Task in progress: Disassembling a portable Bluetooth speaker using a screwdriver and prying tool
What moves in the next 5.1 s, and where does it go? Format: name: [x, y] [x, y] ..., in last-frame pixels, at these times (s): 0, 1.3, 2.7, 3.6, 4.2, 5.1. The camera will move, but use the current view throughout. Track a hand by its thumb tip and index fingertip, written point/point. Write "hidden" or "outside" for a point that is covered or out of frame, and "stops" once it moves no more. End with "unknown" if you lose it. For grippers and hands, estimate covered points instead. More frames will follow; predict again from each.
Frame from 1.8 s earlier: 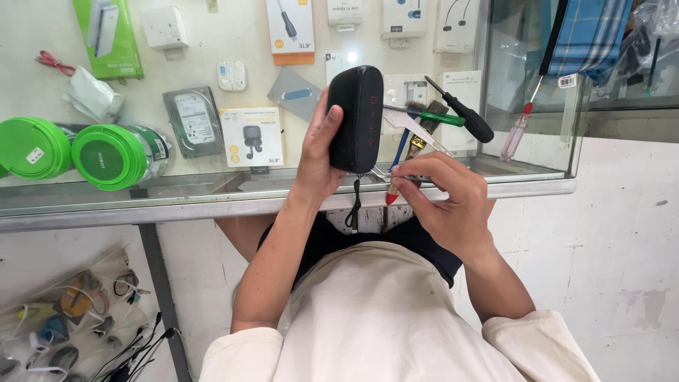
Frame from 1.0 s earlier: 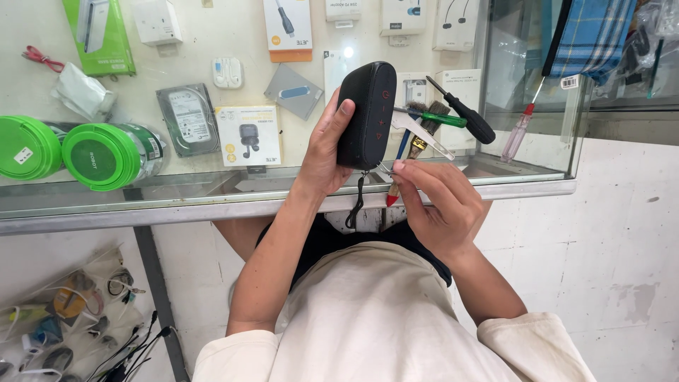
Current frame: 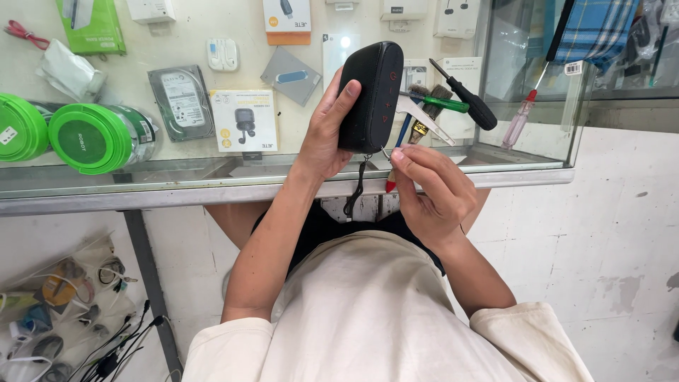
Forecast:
left hand: [355, 82]/[369, 64] [351, 80]/[371, 68] [356, 81]/[377, 75] [346, 77]/[365, 88] [349, 83]/[368, 66] [355, 86]/[368, 65]
right hand: [398, 154]/[396, 158] [387, 158]/[395, 157] [394, 151]/[398, 152] [381, 151]/[388, 151] [395, 165]/[400, 162] [394, 156]/[397, 163]

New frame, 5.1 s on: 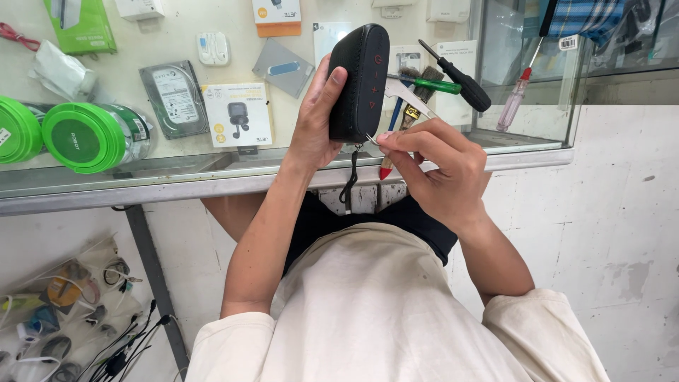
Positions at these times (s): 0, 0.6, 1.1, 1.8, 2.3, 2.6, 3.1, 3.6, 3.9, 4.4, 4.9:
black portable Bluetooth speaker: [359, 83] [358, 81] [355, 76] [354, 77] [355, 78] [355, 76] [352, 73] [381, 100] [385, 83] [397, 76] [388, 86]
curved metal tweezers: [383, 146] [380, 141] [377, 131] [385, 152] [387, 161] [389, 161] [472, 125] [435, 144] [449, 116] [468, 130] [435, 142]
black printed label sticker: hidden hidden hidden hidden hidden hidden hidden hidden [379, 93] [406, 75] [399, 93]
left hand: [342, 70]/[356, 49] [339, 67]/[357, 48] [337, 61]/[358, 48] [337, 65]/[349, 41] [340, 67]/[351, 40] [339, 65]/[352, 45] [325, 82]/[335, 44] [382, 100]/[337, 73] [369, 88]/[357, 20] outside/[419, 23] [401, 4]/[422, 41]
right hand: [384, 140]/[386, 147] [385, 136]/[382, 136] [375, 134]/[384, 134] [379, 138]/[390, 140] [384, 145]/[394, 144] [383, 144]/[392, 143] [461, 109]/[462, 110] [391, 152]/[430, 101] [441, 129]/[429, 78] [454, 124]/[447, 101] [416, 137]/[428, 118]

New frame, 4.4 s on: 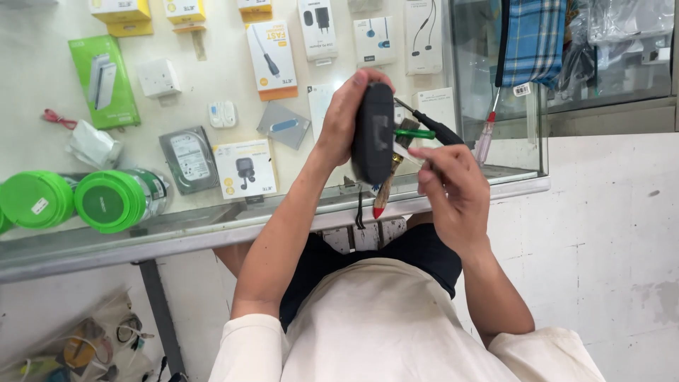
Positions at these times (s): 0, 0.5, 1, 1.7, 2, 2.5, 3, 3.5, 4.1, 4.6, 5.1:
black portable Bluetooth speaker: [373, 133] [367, 142] [368, 141] [369, 140] [375, 145] [371, 146] [367, 148] [367, 147] [369, 150] [372, 155] [370, 159]
curved metal tweezers: [437, 173] [412, 184] [400, 189] [401, 192] [405, 188] [394, 188] [414, 193] [417, 170] [417, 171] [420, 169] [415, 160]
black printed label sticker: [381, 132] [377, 147] [376, 151] [377, 149] [387, 156] [380, 158] [370, 157] [369, 159] [376, 164] [380, 169] [379, 173]
left hand: [363, 73]/[388, 90] [369, 80]/[391, 104] [376, 89]/[393, 109] [373, 87]/[384, 112] [387, 102]/[391, 118] [379, 95]/[387, 117] [378, 94]/[387, 122] [380, 98]/[390, 126] [387, 107]/[391, 128] [396, 120]/[393, 132] [401, 123]/[391, 135]
right hand: [425, 169]/[416, 151] [397, 181]/[404, 165] [400, 190]/[393, 181] [401, 194]/[402, 190] [409, 185]/[408, 186] [370, 203]/[389, 158] [410, 196]/[400, 170] [411, 169]/[408, 162] [408, 168]/[410, 164] [412, 167]/[410, 163] [412, 160]/[411, 163]

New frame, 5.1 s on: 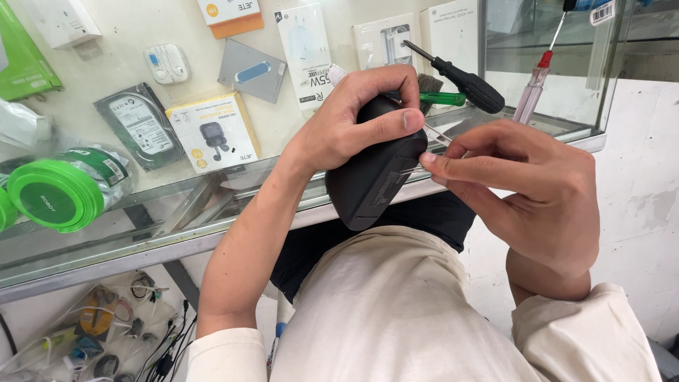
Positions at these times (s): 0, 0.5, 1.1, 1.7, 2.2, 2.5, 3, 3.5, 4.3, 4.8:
curved metal tweezers: [440, 167] [441, 166] [438, 166] [437, 162] [447, 168] [448, 168] [458, 163] [451, 163] [427, 185] [439, 184]
right hand: [436, 165]/[435, 172] [432, 165]/[438, 174] [440, 156]/[431, 163] [435, 153]/[427, 157] [429, 165]/[432, 168] [431, 170]/[430, 169] [428, 173]/[424, 172] [425, 162]/[424, 174] [418, 173]/[418, 181] [408, 190]/[424, 170]

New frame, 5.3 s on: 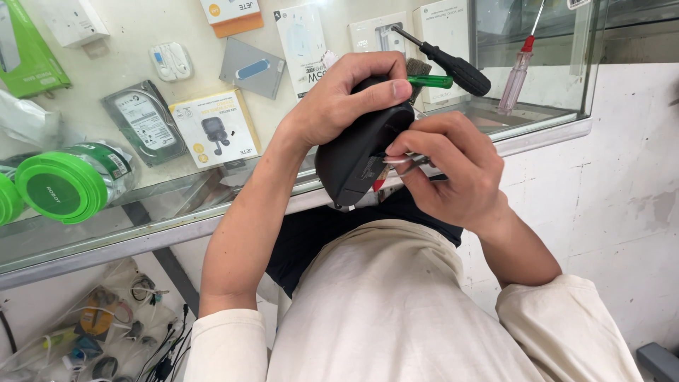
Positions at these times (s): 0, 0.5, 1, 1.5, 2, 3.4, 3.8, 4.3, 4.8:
black portable Bluetooth speaker: [363, 145] [364, 136] [366, 132] [366, 132] [367, 131] [366, 135] [368, 132] [364, 141] [360, 140]
curved metal tweezers: [412, 161] [393, 186] [388, 200] [390, 206] [390, 209] [426, 178] [421, 185] [487, 136] [521, 53]
black printed label sticker: [375, 166] [373, 166] [375, 170] [372, 172] [373, 173] [385, 166] [386, 175] [442, 134] [490, 49]
left hand: [410, 84]/[383, 103] [389, 72]/[386, 87] [384, 73]/[388, 83] [383, 73]/[388, 84] [384, 70]/[388, 84] [391, 55]/[384, 82] [387, 49]/[383, 77] [395, 70]/[394, 90] [390, 65]/[393, 89]
right hand: [405, 141]/[396, 148] [410, 162]/[390, 163] [395, 172]/[383, 175] [391, 180]/[382, 178] [390, 184]/[383, 184] [404, 151]/[397, 156] [406, 174]/[411, 177] [440, 141]/[462, 126] [492, 48]/[489, 36]

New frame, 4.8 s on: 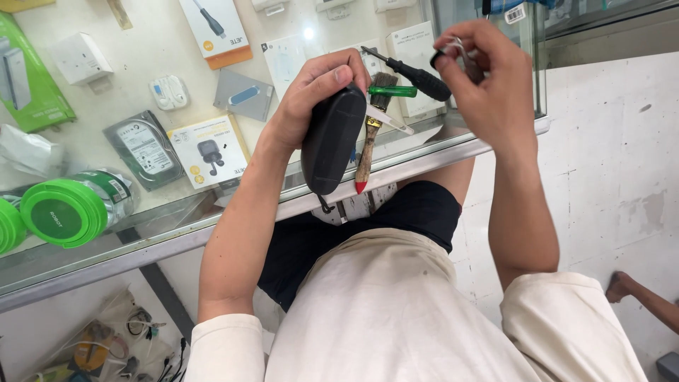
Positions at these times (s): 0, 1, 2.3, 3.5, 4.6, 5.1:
black portable Bluetooth speaker: [333, 139] [331, 139] [314, 114] [340, 112] [333, 67] [343, 70]
curved metal tweezers: [467, 60] outside [358, 158] [408, 161] [409, 151] [417, 152]
black printed label sticker: [438, 57] outside outside stops
left hand: [350, 72]/[359, 95] [350, 71]/[360, 96] [269, 54]/[315, 36] [317, 40]/[363, 61] [294, 43]/[328, 2] [299, 44]/[346, 21]
right hand: [443, 58]/[438, 48] outside [310, 171]/[348, 108] [407, 163]/[406, 145] [403, 142]/[404, 143] [414, 144]/[416, 143]

